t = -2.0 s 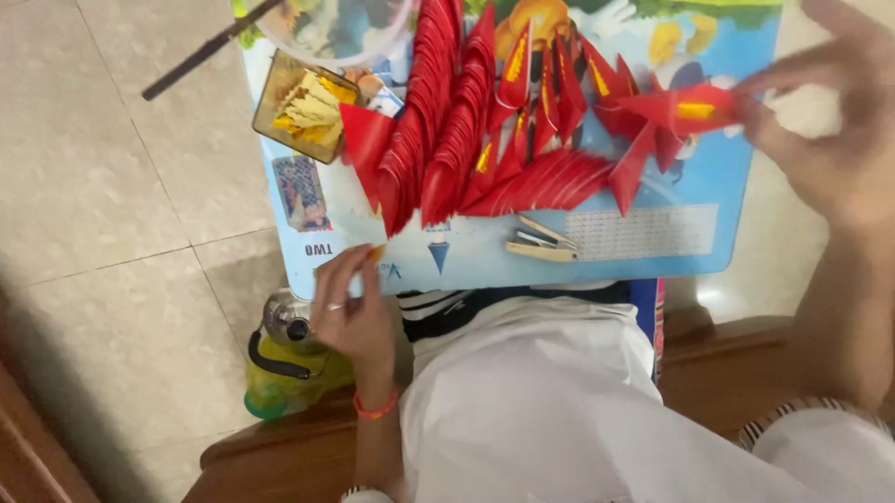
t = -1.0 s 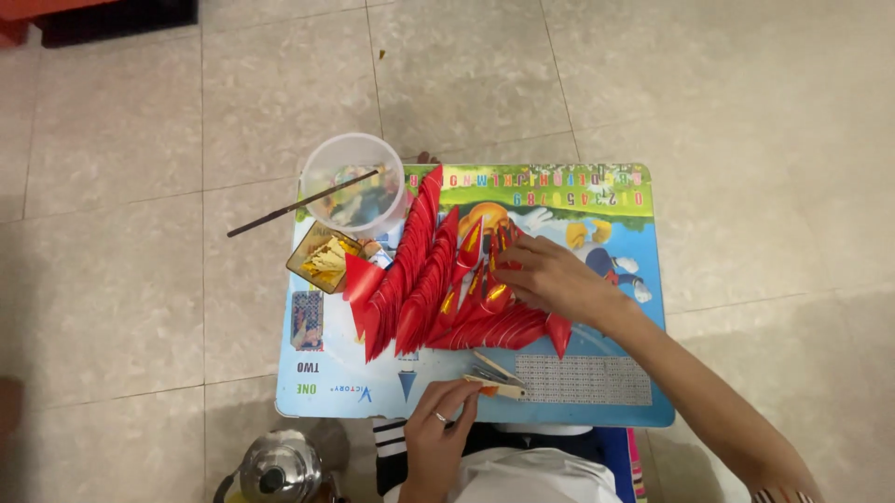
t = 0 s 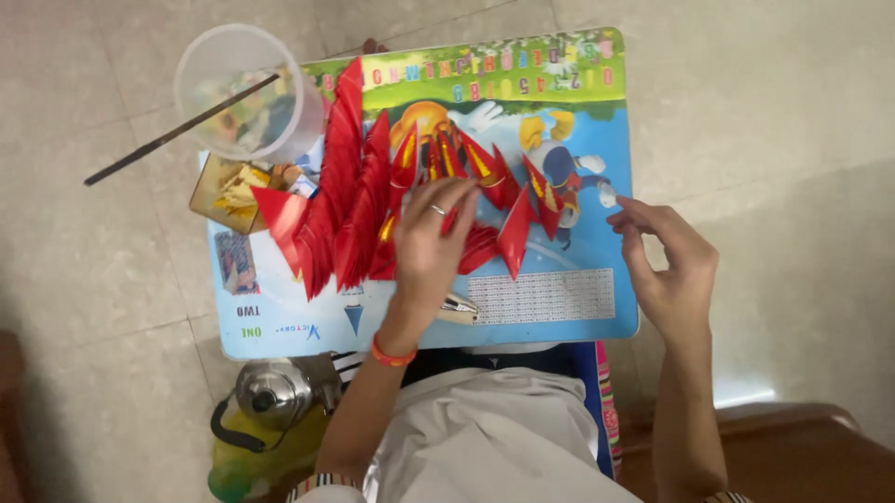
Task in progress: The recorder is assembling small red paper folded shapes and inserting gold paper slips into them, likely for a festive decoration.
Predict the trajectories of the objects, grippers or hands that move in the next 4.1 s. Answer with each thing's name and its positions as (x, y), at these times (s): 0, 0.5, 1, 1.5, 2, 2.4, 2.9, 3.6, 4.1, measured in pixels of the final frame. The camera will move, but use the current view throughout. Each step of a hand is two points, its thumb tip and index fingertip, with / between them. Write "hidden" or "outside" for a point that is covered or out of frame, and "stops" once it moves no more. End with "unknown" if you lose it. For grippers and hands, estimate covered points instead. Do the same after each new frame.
small blue cartoon-print table: (420, 196) (420, 196) (420, 196) (420, 196) (420, 196) (420, 196) (420, 196) (420, 196) (451, 207)
left hand: (476, 197)/(470, 177) (239, 185)/(231, 178) (238, 171)/(226, 166) (241, 179)/(232, 188) (252, 177)/(235, 177) (251, 197)/(240, 172) (235, 183)/(223, 167) (265, 205)/(256, 187) (236, 248)/(265, 263)
right hand: (627, 227)/(621, 198) (577, 220)/(566, 193) (570, 226)/(561, 194) (577, 237)/(572, 204) (572, 245)/(570, 209) (571, 248)/(570, 216) (574, 251)/(570, 220) (670, 277)/(699, 243) (680, 260)/(706, 230)

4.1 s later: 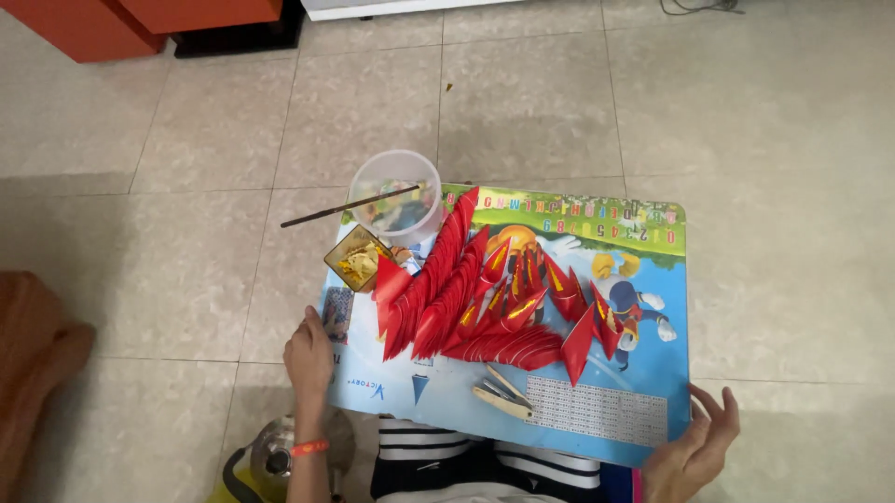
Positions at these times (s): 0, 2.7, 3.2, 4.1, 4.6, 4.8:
small blue cartoon-print table: (506, 316) (483, 303) stops

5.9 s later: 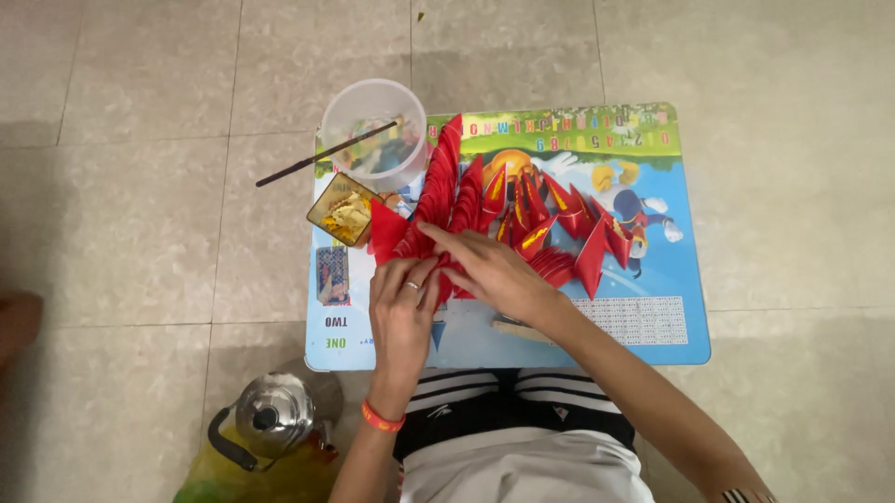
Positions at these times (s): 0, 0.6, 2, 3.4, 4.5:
red folded paper cone: hidden (448, 232) (381, 225) (403, 224) (415, 247)
left hand: (435, 281)/(432, 262) (449, 281)/(426, 247) (365, 254)/(362, 240) (377, 245)/(379, 223) (397, 256)/(404, 231)
right hand: (449, 277)/(425, 222) (442, 255)/(463, 182) (377, 153)/(413, 167) (476, 183)/(429, 189) (475, 250)/(426, 249)

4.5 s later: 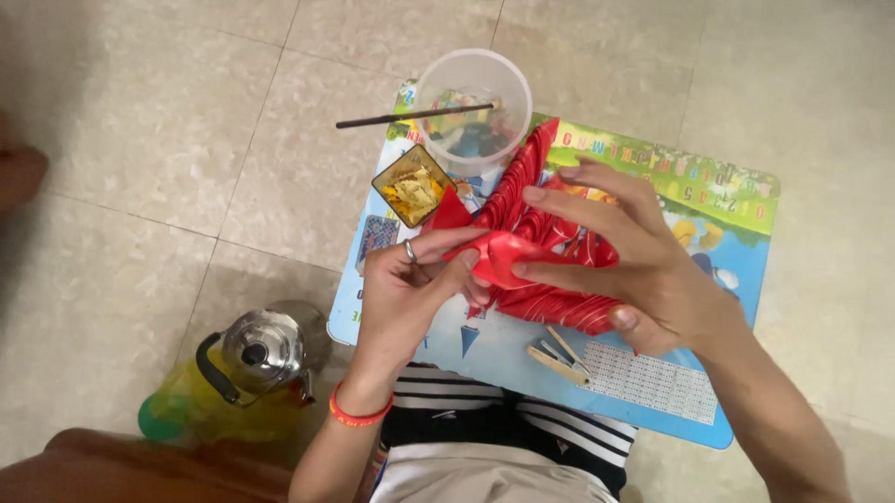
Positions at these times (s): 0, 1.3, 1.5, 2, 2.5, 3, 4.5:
red folded paper cone: (506, 260) (509, 265) (510, 267) (396, 255) (386, 294) (378, 291) (498, 268)
left hand: (472, 258)/(483, 231) (465, 262)/(477, 239) (460, 264)/(472, 241) (369, 290)/(374, 267) (365, 329)/(368, 310) (358, 324)/(364, 307) (465, 293)/(480, 283)
right hand: (610, 304)/(524, 269) (682, 311)/(564, 276) (692, 304)/(574, 267) (526, 244)/(514, 200) (418, 182)/(402, 115) (409, 178)/(395, 105) (532, 288)/(533, 236)

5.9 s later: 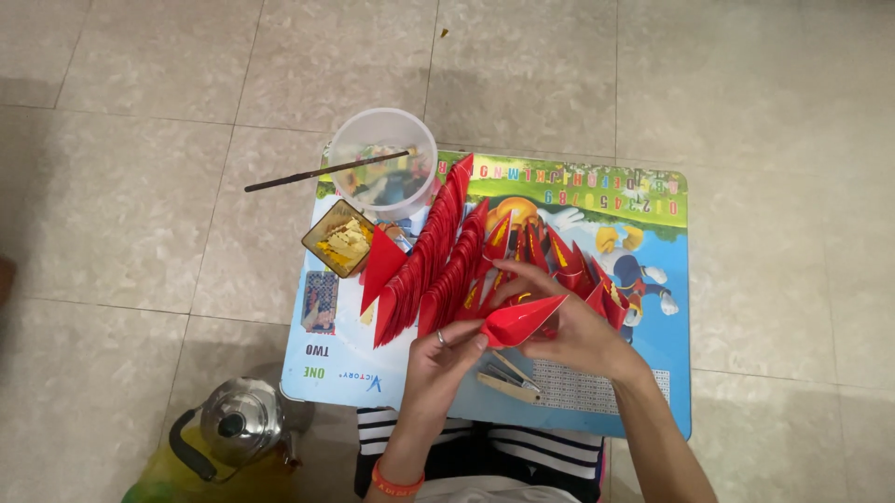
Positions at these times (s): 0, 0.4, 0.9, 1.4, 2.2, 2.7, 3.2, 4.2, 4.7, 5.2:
red folded paper cone: (520, 321) (510, 307) (502, 288) (512, 289) (536, 289) (536, 289) (535, 287) (540, 291) stops
gold paper slip: hidden (503, 339) (551, 300) (517, 299) (533, 291) (537, 290) (536, 288) (543, 294) stops
left hand: (480, 340)/(487, 322) (481, 336)/(484, 317) (482, 331)/(478, 307) (491, 328)/(489, 306) (506, 326)/(501, 294) (525, 304)/(523, 284) (523, 304)/(519, 285) (533, 305)/(531, 290) stops
right hand: (522, 353)/(497, 265) (509, 332)/(519, 266) (549, 306)/(577, 247) (520, 303)/(540, 240) (536, 291)/(571, 202) (541, 294)/(570, 209) (548, 286)/(566, 222) (549, 293)/(562, 227) (559, 287)/(568, 228) (560, 293)/(567, 235)

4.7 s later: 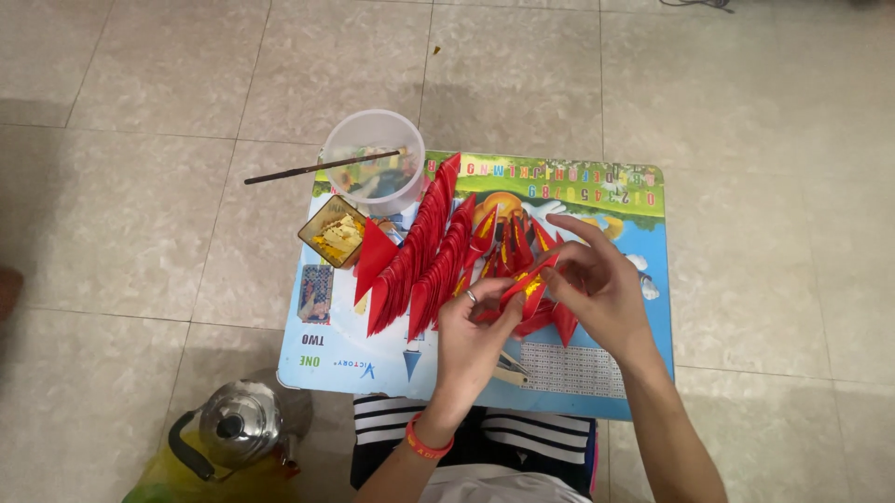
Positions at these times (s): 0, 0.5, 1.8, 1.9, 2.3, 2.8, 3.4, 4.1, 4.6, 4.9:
red folded paper cone: (530, 285) (531, 286) (532, 294) (532, 296) (533, 310) (535, 310) (546, 313) (563, 322) (586, 310) (621, 295)
gold paper slip: (533, 286) (533, 289) (532, 296) (532, 297) (534, 308) (539, 309) (552, 312) (573, 310) (587, 309) (626, 290)
left hand: (522, 298)/(520, 285) (522, 302)/(522, 287) (516, 299)/(523, 294) (513, 298)/(521, 297) (505, 294)/(521, 307) (496, 293)/(527, 302) (536, 333)/(533, 302) (544, 332)/(546, 309) (560, 346)/(555, 308) (554, 353)/(552, 317)
right hand: (545, 277)/(551, 221) (546, 282)/(550, 227) (548, 287)/(543, 241) (550, 289)/(543, 243) (547, 314)/(546, 255) (555, 311)/(557, 258) (571, 309)/(575, 263) (551, 356)/(574, 304) (574, 339)/(605, 296) (618, 309)/(639, 272)

